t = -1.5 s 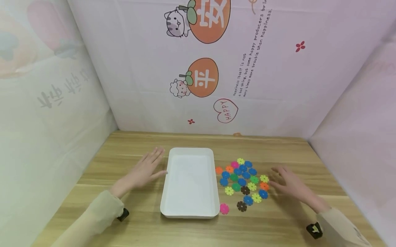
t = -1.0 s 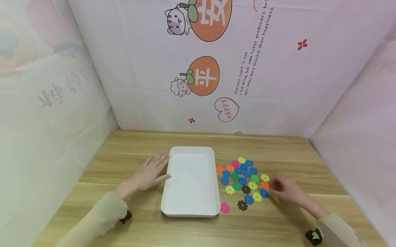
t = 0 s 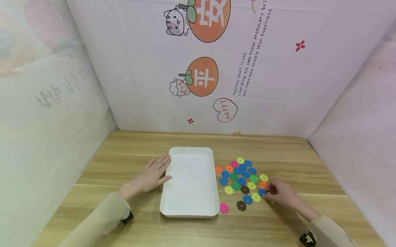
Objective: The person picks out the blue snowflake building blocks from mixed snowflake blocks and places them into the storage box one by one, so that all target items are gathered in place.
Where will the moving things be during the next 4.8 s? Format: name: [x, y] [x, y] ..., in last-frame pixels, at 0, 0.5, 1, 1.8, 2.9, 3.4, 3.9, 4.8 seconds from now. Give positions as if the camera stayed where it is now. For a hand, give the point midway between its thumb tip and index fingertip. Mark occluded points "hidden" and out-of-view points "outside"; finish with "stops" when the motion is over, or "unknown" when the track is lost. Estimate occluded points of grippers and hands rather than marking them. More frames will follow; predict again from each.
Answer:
blue snowflake block: [262, 193] [263, 192] [264, 192] [246, 182] [195, 192] [181, 199] stops
right hand: [268, 196] [269, 195] [271, 191] [253, 180] [202, 189] [188, 196] [186, 197] [206, 183]

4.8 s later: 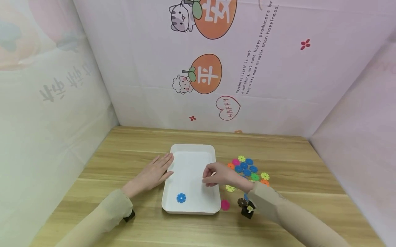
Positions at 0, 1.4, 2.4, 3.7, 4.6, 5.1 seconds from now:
blue snowflake block: [246, 197] [249, 198] [248, 197] [226, 173] [190, 182] [182, 186]
right hand: [208, 180] [257, 200] [254, 199] [232, 179] [195, 180] [188, 183]

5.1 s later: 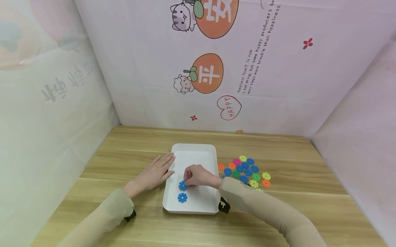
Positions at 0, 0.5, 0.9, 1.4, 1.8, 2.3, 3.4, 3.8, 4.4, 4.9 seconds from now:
blue snowflake block: [254, 169] [254, 169] [254, 169] [254, 169] [254, 169] [254, 169] [254, 168] [253, 168] [256, 166] [234, 164]
right hand: [189, 183] [188, 185] [189, 186] [190, 185] [201, 175] [239, 162] [261, 170] [261, 170] [262, 166] [240, 163]

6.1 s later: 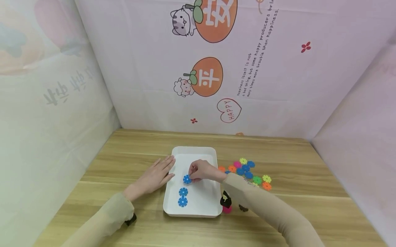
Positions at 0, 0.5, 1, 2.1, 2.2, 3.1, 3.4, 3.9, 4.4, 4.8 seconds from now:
blue snowflake block: [251, 164] [251, 164] [251, 164] [251, 164] [251, 164] [250, 164] [250, 163] [252, 163] [249, 161] [232, 159]
right hand: [193, 177] [190, 180] [190, 181] [226, 159] [236, 156] [257, 164] [256, 165] [259, 164] [256, 161] [239, 159]

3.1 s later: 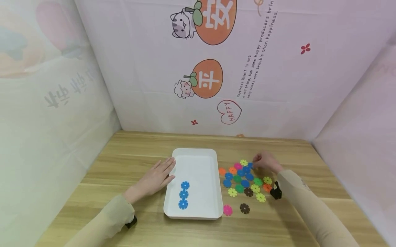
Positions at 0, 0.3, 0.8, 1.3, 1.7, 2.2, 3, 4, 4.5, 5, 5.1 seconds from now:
blue snowflake block: [251, 165] [250, 165] [252, 165] [250, 162] [233, 160] [207, 165] [189, 175] [186, 177] stops
right hand: [257, 165] [257, 167] [259, 166] [257, 163] [239, 160] [214, 164] [194, 173] [191, 174] [194, 172] [218, 161] [225, 161]

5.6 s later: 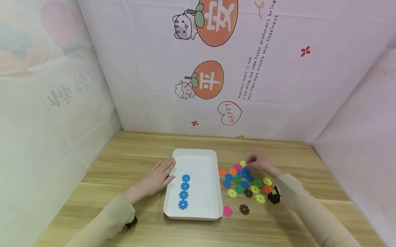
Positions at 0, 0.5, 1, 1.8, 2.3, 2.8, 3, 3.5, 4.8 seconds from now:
blue snowflake block: [246, 171] [245, 171] [245, 170] [244, 165] [222, 162] [198, 166] [193, 167] [187, 169] [186, 171]
right hand: [250, 166] [252, 171] [252, 172] [250, 165] [229, 161] [205, 164] [200, 166] [193, 168] [213, 163]

